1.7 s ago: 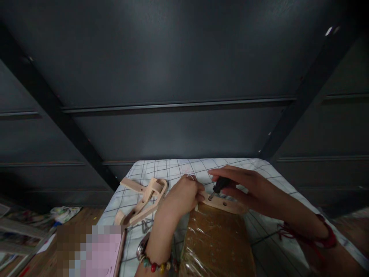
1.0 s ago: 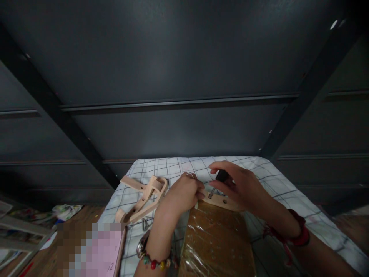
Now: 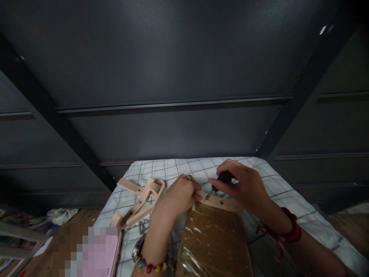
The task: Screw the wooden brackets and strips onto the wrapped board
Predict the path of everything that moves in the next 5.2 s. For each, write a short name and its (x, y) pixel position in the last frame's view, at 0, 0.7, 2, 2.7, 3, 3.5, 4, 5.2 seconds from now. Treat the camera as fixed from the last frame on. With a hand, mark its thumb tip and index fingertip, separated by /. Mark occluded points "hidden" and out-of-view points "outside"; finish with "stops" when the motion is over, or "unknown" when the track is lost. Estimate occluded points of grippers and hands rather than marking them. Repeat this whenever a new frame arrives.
black-handled screwdriver: (221, 180) (218, 186) (220, 177) (219, 179) (214, 182) (215, 181) (215, 179) (218, 182)
right hand: (210, 178)/(217, 177) (217, 190)/(211, 185) (221, 179)/(214, 169) (223, 180)/(211, 170) (216, 182)/(204, 173) (206, 186)/(214, 183) (214, 182)/(205, 171) (209, 184)/(219, 181)

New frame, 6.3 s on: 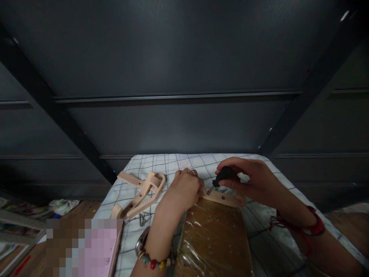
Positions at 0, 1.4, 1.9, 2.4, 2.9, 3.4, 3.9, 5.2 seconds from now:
right hand: (219, 181)/(216, 172) (224, 180)/(208, 173) (215, 175)/(218, 169) (214, 172)/(225, 178) (214, 178)/(212, 170) (212, 179)/(216, 173) (211, 174)/(213, 166) (210, 173)/(213, 167)

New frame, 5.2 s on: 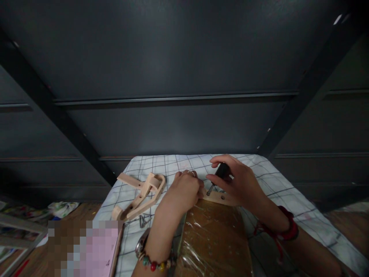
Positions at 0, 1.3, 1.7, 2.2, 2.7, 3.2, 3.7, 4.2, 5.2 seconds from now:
black-handled screwdriver: (221, 172) (221, 175) (221, 174) (219, 177) (218, 176) (221, 172) (217, 179) (221, 175) (218, 178)
right hand: (209, 174)/(213, 167) (206, 175)/(225, 179) (210, 178)/(208, 167) (214, 179)/(213, 174) (207, 178)/(226, 181) (210, 169)/(213, 163) (222, 177)/(210, 171) (214, 174)/(228, 180) (224, 178)/(211, 169)

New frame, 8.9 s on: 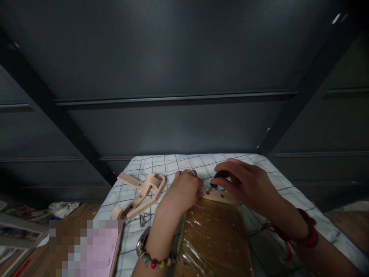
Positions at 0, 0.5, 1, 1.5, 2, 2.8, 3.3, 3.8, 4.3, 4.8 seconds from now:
right hand: (214, 178)/(215, 173) (223, 181)/(206, 174) (217, 184)/(210, 177) (217, 176)/(215, 168) (218, 181)/(206, 171) (210, 182)/(216, 178) (208, 174)/(213, 166) (220, 179)/(208, 170) (213, 179)/(216, 174) (214, 176)/(215, 170)

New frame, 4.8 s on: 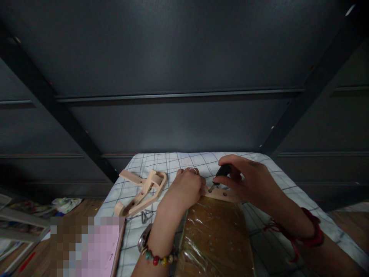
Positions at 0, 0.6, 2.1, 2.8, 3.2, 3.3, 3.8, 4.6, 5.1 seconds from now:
black-handled screwdriver: (222, 173) (220, 180) (219, 171) (220, 175) (222, 176) (222, 176) (219, 175) (220, 173) (221, 176)
right hand: (216, 174)/(218, 168) (226, 179)/(215, 175) (212, 177)/(216, 171) (221, 177)/(209, 166) (212, 179)/(222, 177) (209, 178)/(225, 179) (219, 179)/(209, 166) (210, 177)/(219, 172) (224, 176)/(212, 167)

